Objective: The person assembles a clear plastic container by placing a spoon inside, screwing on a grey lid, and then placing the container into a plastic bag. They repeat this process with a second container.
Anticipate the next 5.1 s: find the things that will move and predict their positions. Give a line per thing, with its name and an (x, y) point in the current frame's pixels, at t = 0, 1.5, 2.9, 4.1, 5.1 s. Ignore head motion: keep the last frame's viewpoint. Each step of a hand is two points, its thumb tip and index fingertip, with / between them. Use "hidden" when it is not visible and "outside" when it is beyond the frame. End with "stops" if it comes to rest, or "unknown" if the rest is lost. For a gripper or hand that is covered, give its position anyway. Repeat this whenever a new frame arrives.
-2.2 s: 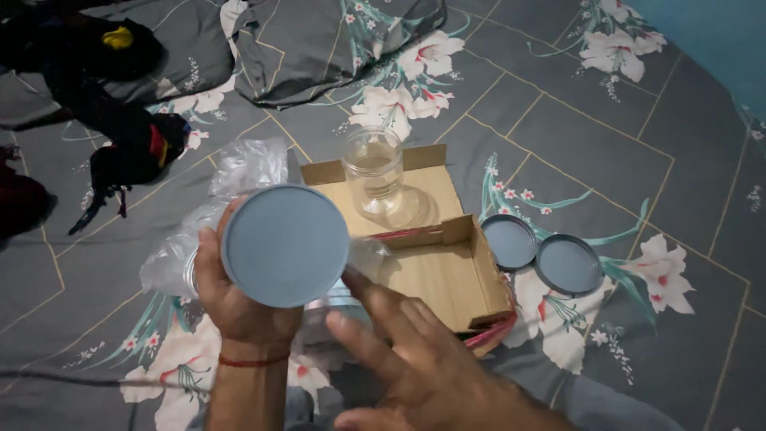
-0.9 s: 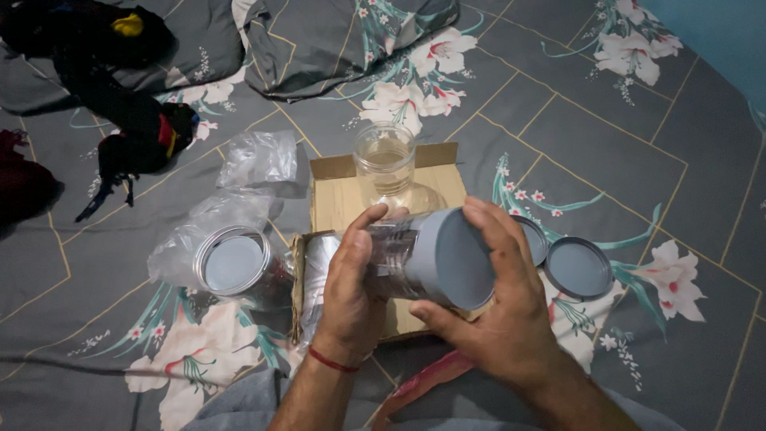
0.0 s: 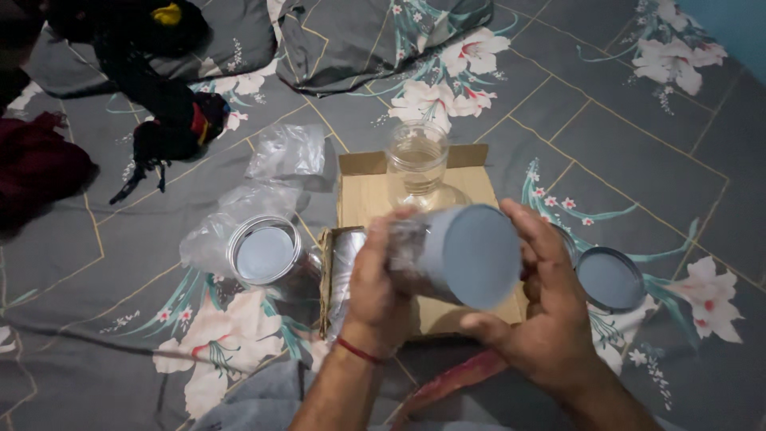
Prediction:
small clear jar with grey lid: (449, 255) (343, 197) (501, 240) (462, 260) (467, 264)
large clear plastic jar: (418, 168) (444, 130) (448, 261) (461, 265) (468, 259)
left hand: (375, 220)/(412, 205) (268, 216)/(311, 180) (418, 286)/(410, 214) (459, 304)/(425, 234) (380, 234)/(419, 214)
right hand: (466, 323)/(516, 212) (432, 174)/(461, 161) (486, 278)/(549, 201) (458, 291)/(473, 262) (520, 333)/(553, 208)

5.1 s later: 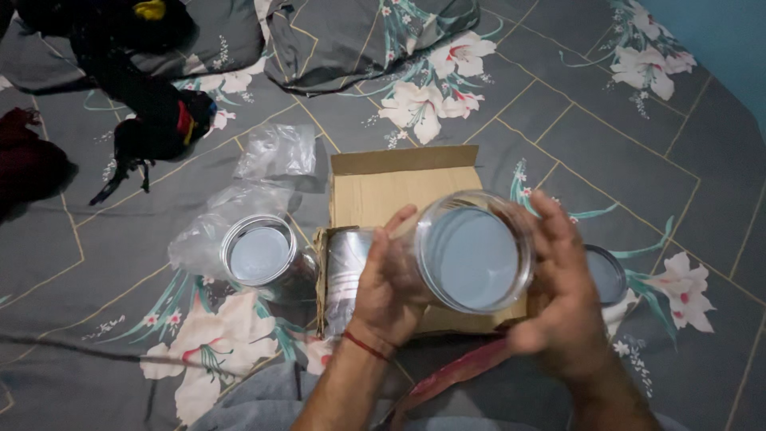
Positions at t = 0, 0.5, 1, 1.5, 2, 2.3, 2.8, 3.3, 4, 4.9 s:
small clear jar with grey lid: (461, 259) (450, 246) (444, 234) (445, 239) (435, 239) (432, 250) (441, 243) (445, 253) (437, 252) (440, 257)
large clear plastic jar: (461, 254) (448, 244) (440, 232) (445, 237) (435, 239) (429, 249) (437, 241) (442, 253) stops
large grey screw lid: (536, 243) (536, 243) (576, 193) (514, 232) (503, 240) (503, 254) (508, 251) (522, 265) (528, 263) (509, 266)
left hand: (375, 230)/(412, 210) (364, 228)/(402, 208) (359, 223)/(392, 207) (373, 226)/(395, 208) (385, 226)/(391, 201) (399, 230)/(390, 194) (408, 232)/(395, 186) (395, 220)/(395, 196) (394, 219)/(392, 193) (401, 223)/(397, 196)
right hand: (518, 321)/(544, 202) (536, 276)/(531, 261) (631, 205)/(604, 190) (552, 232)/(522, 220) (501, 286)/(529, 212) (488, 310)/(529, 198) (487, 308)/(529, 192) (498, 323)/(528, 212) (513, 318)/(544, 203) (490, 326)/(520, 209)

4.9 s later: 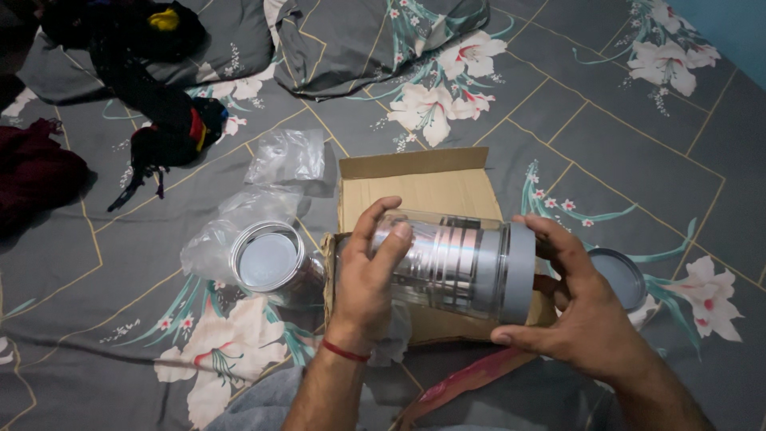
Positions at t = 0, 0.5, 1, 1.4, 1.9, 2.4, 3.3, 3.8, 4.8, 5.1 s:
large grey screw lid: (518, 274) (520, 274) (516, 273) (520, 274) (521, 274) (520, 274) (519, 274) (517, 267) (515, 259) (511, 258)
right hand: (498, 336)/(528, 216) (500, 338)/(531, 216) (514, 334)/(532, 220) (515, 344)/(528, 217) (518, 338)/(531, 222) (514, 337)/(532, 214) (507, 333)/(532, 215) (502, 318)/(535, 210) (504, 288)/(525, 210) (494, 314)/(528, 205)

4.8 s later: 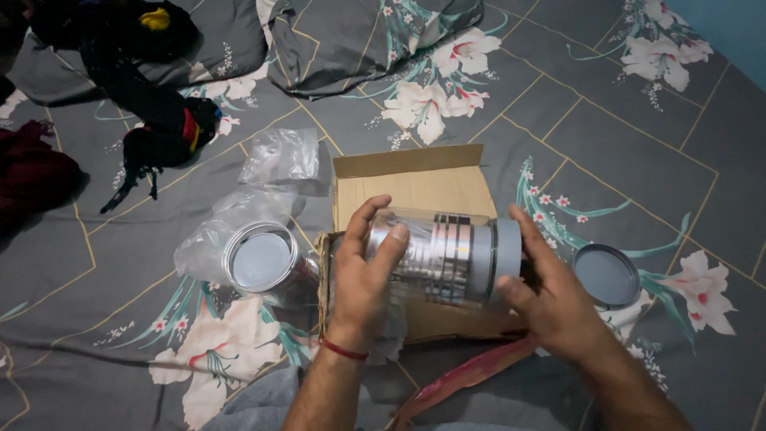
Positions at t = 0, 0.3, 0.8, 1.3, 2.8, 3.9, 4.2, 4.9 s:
right hand: (497, 286)/(517, 208) (486, 313)/(520, 203) (488, 316)/(520, 201) (495, 316)/(522, 209) (499, 292)/(516, 213) (495, 320)/(516, 213) (491, 324)/(514, 213) (495, 310)/(520, 217)

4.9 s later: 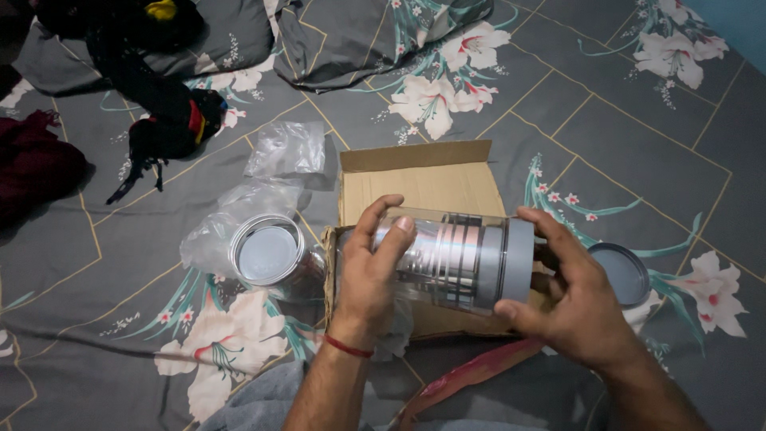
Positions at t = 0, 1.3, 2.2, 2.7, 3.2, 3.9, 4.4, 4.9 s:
left hand: (407, 226)/(405, 201) (407, 225)/(404, 201) (392, 219)/(399, 204) (397, 221)/(403, 204) (396, 221)/(400, 204) (398, 223)/(400, 205) stops
right hand: (502, 308)/(528, 216) (503, 316)/(523, 208) (528, 341)/(531, 228) (518, 336)/(523, 228) (510, 326)/(523, 213) (507, 315)/(529, 198) (515, 311)/(528, 218) (511, 312)/(522, 210)

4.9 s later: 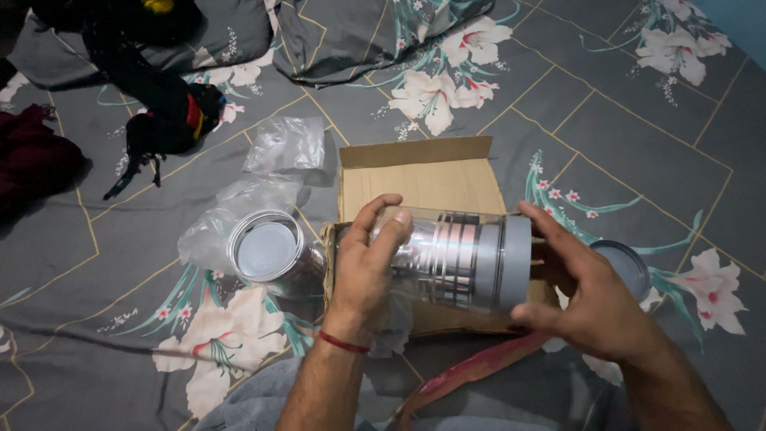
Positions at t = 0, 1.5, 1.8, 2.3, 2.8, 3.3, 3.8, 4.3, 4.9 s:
small clear jar with grey lid: (444, 257) (444, 257) (446, 258) (447, 255) (454, 261) (456, 262) (451, 259) (437, 256) (459, 254)
large clear plastic jar: (440, 256) (441, 256) (442, 256) (444, 255) (450, 259) (453, 261) (447, 258) (445, 258) (464, 254)
large grey screw lid: (516, 262) (516, 264) (517, 262) (518, 260) (525, 266) (528, 264) (522, 262) (550, 279) (560, 246)
left hand: (402, 219)/(404, 201) (400, 219)/(401, 202) (403, 220)/(404, 201) (406, 220)/(403, 200) (412, 223)/(410, 204) (413, 226)/(410, 204) (406, 222)/(406, 202) (385, 217)/(400, 207) (395, 220)/(423, 202)
right hand: (514, 309)/(524, 205) (507, 328)/(525, 206) (510, 307)/(527, 201) (507, 299)/(525, 208) (509, 315)/(526, 204) (516, 294)/(524, 214) (513, 288)/(515, 220) (531, 350)/(540, 259) (551, 322)/(582, 194)

